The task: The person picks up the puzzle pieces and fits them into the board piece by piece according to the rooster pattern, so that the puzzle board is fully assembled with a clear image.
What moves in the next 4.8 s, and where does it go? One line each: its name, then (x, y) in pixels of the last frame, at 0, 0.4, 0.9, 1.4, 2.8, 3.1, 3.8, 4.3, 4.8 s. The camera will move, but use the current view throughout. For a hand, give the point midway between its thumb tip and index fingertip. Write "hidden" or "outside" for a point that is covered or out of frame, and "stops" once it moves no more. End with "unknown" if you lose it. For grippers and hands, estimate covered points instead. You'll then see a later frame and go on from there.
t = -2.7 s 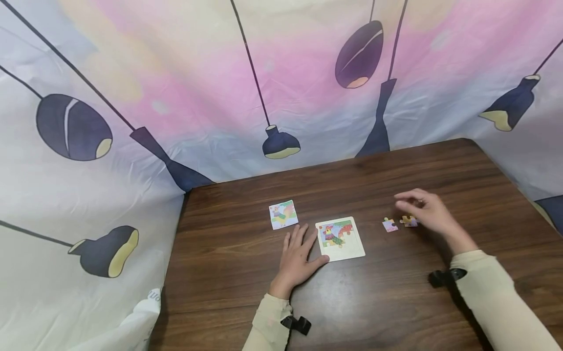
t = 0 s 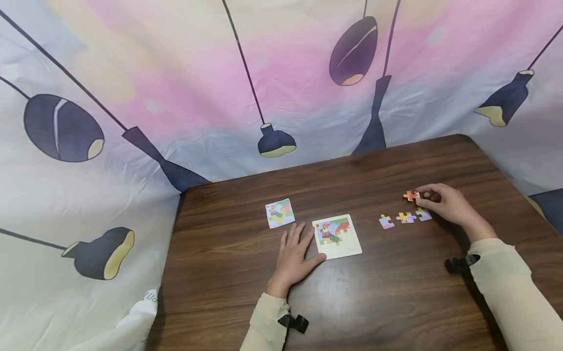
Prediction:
red-orange puzzle piece: (411, 196) (401, 200) (379, 207) (354, 224) (347, 234) stops
right hand: (411, 197) (399, 201) (379, 209) (352, 226) (337, 240) (337, 239) (346, 230) (387, 221) (384, 224)

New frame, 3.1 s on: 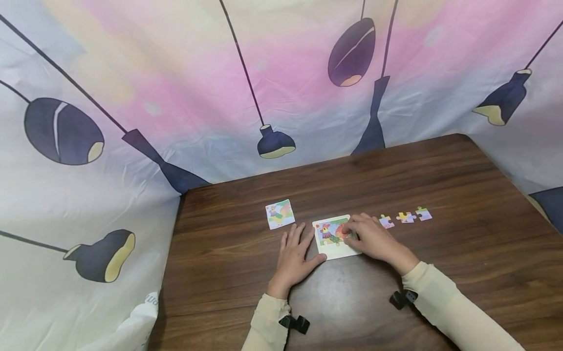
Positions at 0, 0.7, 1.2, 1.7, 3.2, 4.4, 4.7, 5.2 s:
lavender corner puzzle piece: (387, 222) (387, 222) (387, 222) (386, 222) (339, 237) (327, 249) stops
right hand: (337, 239) (346, 230) (387, 220) (384, 224) (335, 239) (323, 250) stops

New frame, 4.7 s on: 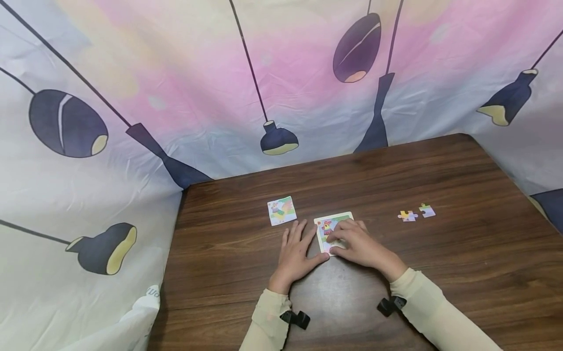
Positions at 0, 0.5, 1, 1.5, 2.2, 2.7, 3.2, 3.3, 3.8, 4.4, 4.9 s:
yellow and lavender puzzle piece: (408, 215) (408, 215) (408, 215) (408, 215) (408, 216) (407, 216) (403, 213) (399, 214) (374, 220) (342, 242) (339, 243)
right hand: (322, 248) (321, 248) (355, 222) (416, 203) (406, 216) (406, 217) (400, 216) (396, 216) (371, 222) (342, 238) (336, 245)

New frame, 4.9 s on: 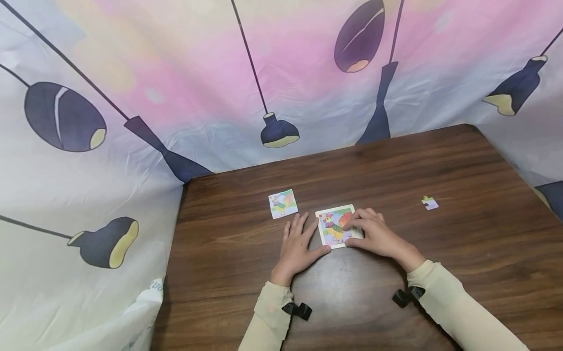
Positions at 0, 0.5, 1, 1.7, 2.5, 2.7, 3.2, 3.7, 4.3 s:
green and lavender puzzle piece: (430, 203) (430, 203) (430, 203) (428, 204) (426, 205) (414, 208) (370, 227) (354, 235) hidden
right hand: (338, 239) (337, 238) (333, 240) (391, 203) (423, 208) (411, 210) (366, 227) (348, 236) unknown

